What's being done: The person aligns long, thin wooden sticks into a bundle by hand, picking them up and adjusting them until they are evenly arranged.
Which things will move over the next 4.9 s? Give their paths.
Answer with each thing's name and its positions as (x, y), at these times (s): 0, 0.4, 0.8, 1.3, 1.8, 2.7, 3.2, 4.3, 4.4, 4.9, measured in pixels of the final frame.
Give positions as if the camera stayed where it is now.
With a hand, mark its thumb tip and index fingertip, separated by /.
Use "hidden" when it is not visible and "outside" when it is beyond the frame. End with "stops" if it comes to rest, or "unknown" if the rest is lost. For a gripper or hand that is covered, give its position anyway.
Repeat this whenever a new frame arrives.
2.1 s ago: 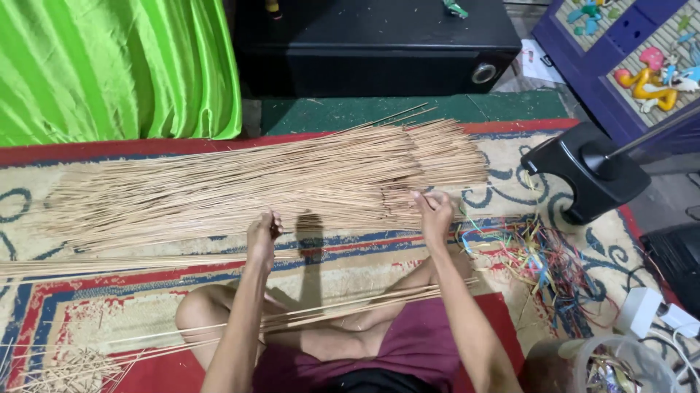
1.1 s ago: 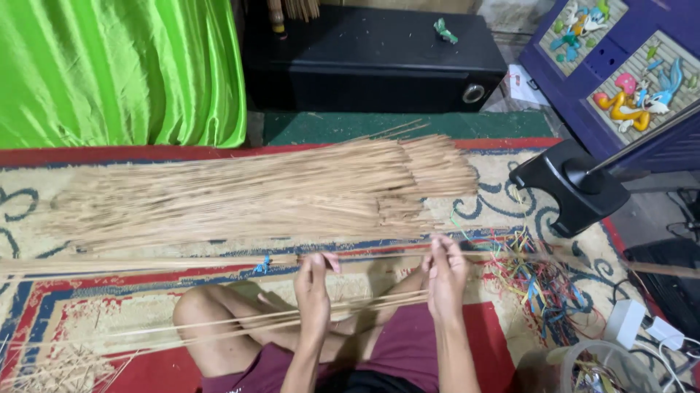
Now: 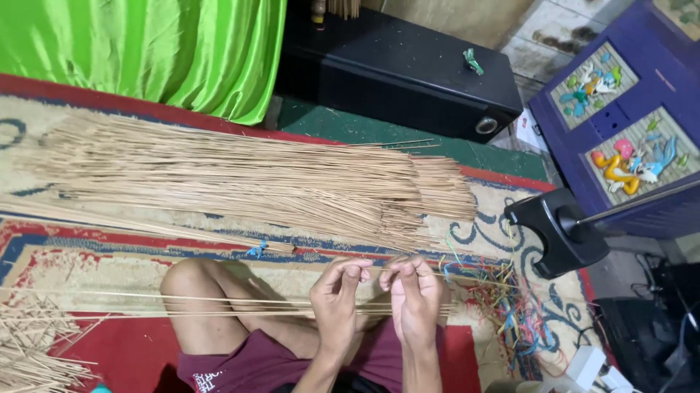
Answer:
single long thin wooden stick: (514, 289) (524, 294) (523, 292) (518, 293) (506, 296) (532, 294) (500, 292) (422, 280) (411, 280) (362, 273)
left hand: (356, 266)/(370, 263) (358, 268)/(373, 264) (359, 266)/(369, 261) (361, 269)/(370, 267) (365, 271)/(372, 266) (368, 265)/(376, 262) (389, 266)/(393, 266) (363, 266)/(370, 270) (374, 272)/(377, 274) (360, 270)/(367, 270)
right hand: (405, 265)/(397, 271) (408, 272)/(395, 275) (414, 273)/(403, 274) (415, 278)/(400, 275) (410, 277)/(397, 261) (407, 269)/(406, 257) (413, 269)/(412, 259) (421, 278)/(415, 263) (406, 276)/(399, 266) (421, 275)/(417, 258)

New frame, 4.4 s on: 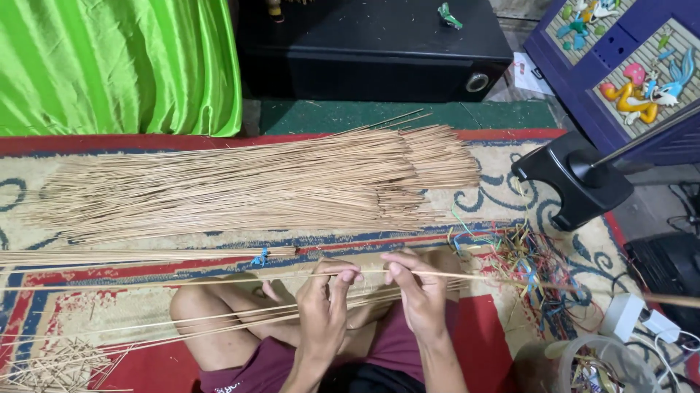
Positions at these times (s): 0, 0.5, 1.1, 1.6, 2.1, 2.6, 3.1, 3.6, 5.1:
single long thin wooden stick: (394, 271) (345, 271) (346, 270) (348, 269) (342, 276) (338, 271) (349, 264) (353, 273) (350, 267)
left hand: (348, 272)/(355, 271) (339, 271)/(348, 268) (337, 267)/(348, 270) (349, 266)/(359, 276) (361, 272)/(369, 273) (318, 272)/(329, 271) (293, 268)/(308, 266) (319, 269)/(333, 271) (361, 264)/(368, 263)
right hand: (392, 267)/(384, 257) (408, 263)/(402, 246) (410, 258)/(408, 246) (411, 261)/(405, 246) (387, 265)/(388, 282) (402, 262)/(399, 265) (419, 258)/(418, 259) (377, 275)/(373, 279) (377, 266)/(379, 266)

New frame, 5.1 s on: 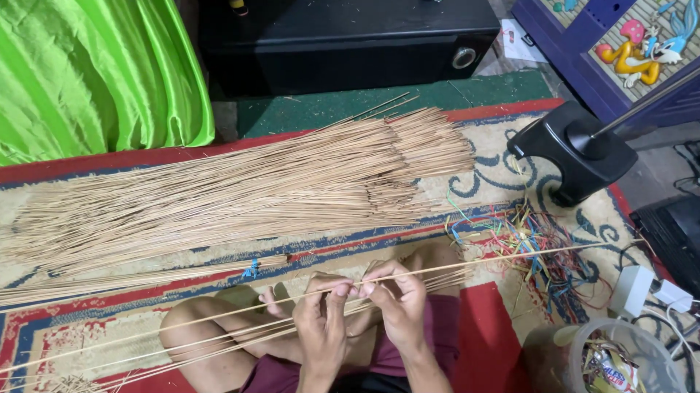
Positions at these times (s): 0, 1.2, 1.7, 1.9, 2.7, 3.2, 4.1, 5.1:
single long thin wooden stick: (334, 288) (286, 300) (262, 308) (257, 306) (238, 305) (213, 313) (205, 316) (185, 308)
left hand: (344, 286)/(352, 283) (335, 294)/(341, 292) (322, 297)/(332, 297) (325, 296)/(332, 295) (306, 294)/(316, 298) (313, 297)/(331, 289) (307, 292)/(318, 291) (315, 289)/(327, 287)
right hand: (364, 283)/(366, 282) (373, 285)/(366, 264) (389, 280)/(380, 265) (389, 280)/(377, 266) (381, 291)/(372, 289) (390, 281)/(377, 280) (397, 271)/(389, 271) (397, 281)/(385, 275)

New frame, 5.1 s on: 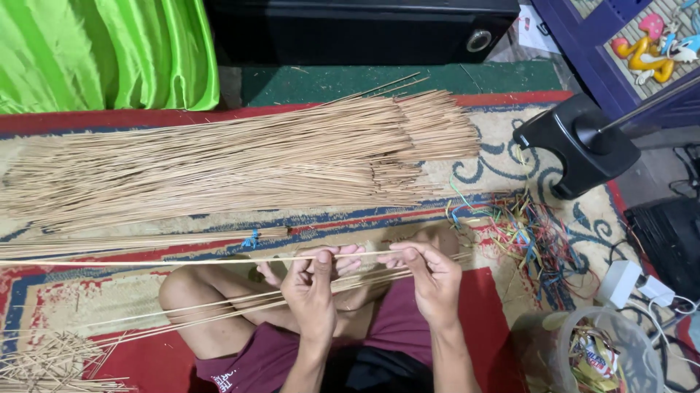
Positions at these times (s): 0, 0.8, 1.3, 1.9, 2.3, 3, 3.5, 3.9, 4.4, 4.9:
single long thin wooden stick: (191, 262) (185, 267) (171, 246) (235, 294) hidden hidden hidden hidden hidden hidden
small loose bundle of long wooden sticks: (241, 306) (241, 306) (241, 306) (241, 306) (247, 299) (248, 286) (249, 278) (244, 286) (241, 294) (240, 298)
left hand: (324, 253)/(335, 253) (274, 260)/(280, 252) (289, 249)/(291, 244) (326, 288)/(329, 276) (309, 293)/(311, 296) (318, 282)/(318, 280) (313, 274)/(315, 273) (312, 275)/(317, 273) (314, 277)/(317, 279) (312, 282)/(315, 283)
right hand: (405, 251)/(393, 246) (411, 253)/(404, 249) (381, 252)/(384, 250) (416, 254)/(416, 256) (398, 277)/(396, 262) (392, 270)/(391, 266) (396, 263)/(394, 258) (397, 264)/(393, 259) stops

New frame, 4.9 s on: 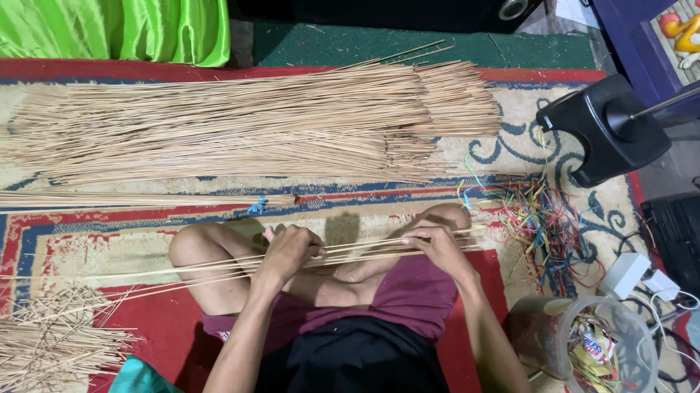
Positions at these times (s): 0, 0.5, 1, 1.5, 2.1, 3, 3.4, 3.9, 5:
single long thin wooden stick: hidden hidden hidden hidden hidden hidden hidden (325, 134) (478, 219)
left hand: (318, 252)/(321, 253) (328, 269)/(321, 265) (324, 254)/(322, 255) (327, 250)/(326, 254) (325, 251)/(329, 248) (327, 235)/(324, 234) (274, 155)/(269, 141) (260, 145)/(254, 142) (328, 217)/(343, 214)
right hand: (403, 244)/(400, 239) (390, 262)/(383, 251) (394, 249)/(391, 245) (392, 244)/(389, 238) (393, 243)/(390, 237) (379, 215)/(376, 209) (352, 138)/(349, 132) (391, 126)/(390, 125) (432, 209)/(427, 197)

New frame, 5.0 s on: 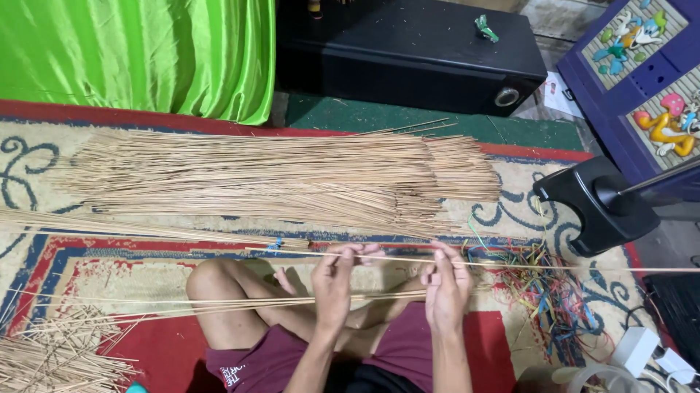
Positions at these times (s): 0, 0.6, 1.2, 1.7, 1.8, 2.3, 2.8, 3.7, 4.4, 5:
single long thin wooden stick: (481, 264) (505, 271) (515, 292) (516, 287) (516, 282) (517, 272) (516, 280) (509, 275) (498, 316) (490, 257)
left hand: (349, 251)/(361, 249) (344, 268)/(344, 245) (359, 274)/(369, 272) (367, 282)/(372, 279) (365, 281)/(373, 281) (370, 283)/(377, 280) (348, 276)/(355, 275) (334, 274)/(341, 274) (318, 267)/(326, 263) (347, 264)/(356, 270)
right hand: (439, 257)/(435, 245) (441, 259)/(439, 262) (418, 279)/(411, 282) (425, 283)/(417, 286) (429, 283)/(421, 286) (432, 283)/(425, 286) (412, 277)/(409, 277) (389, 281)/(376, 261) (373, 299)/(364, 251) (396, 268)/(389, 273)

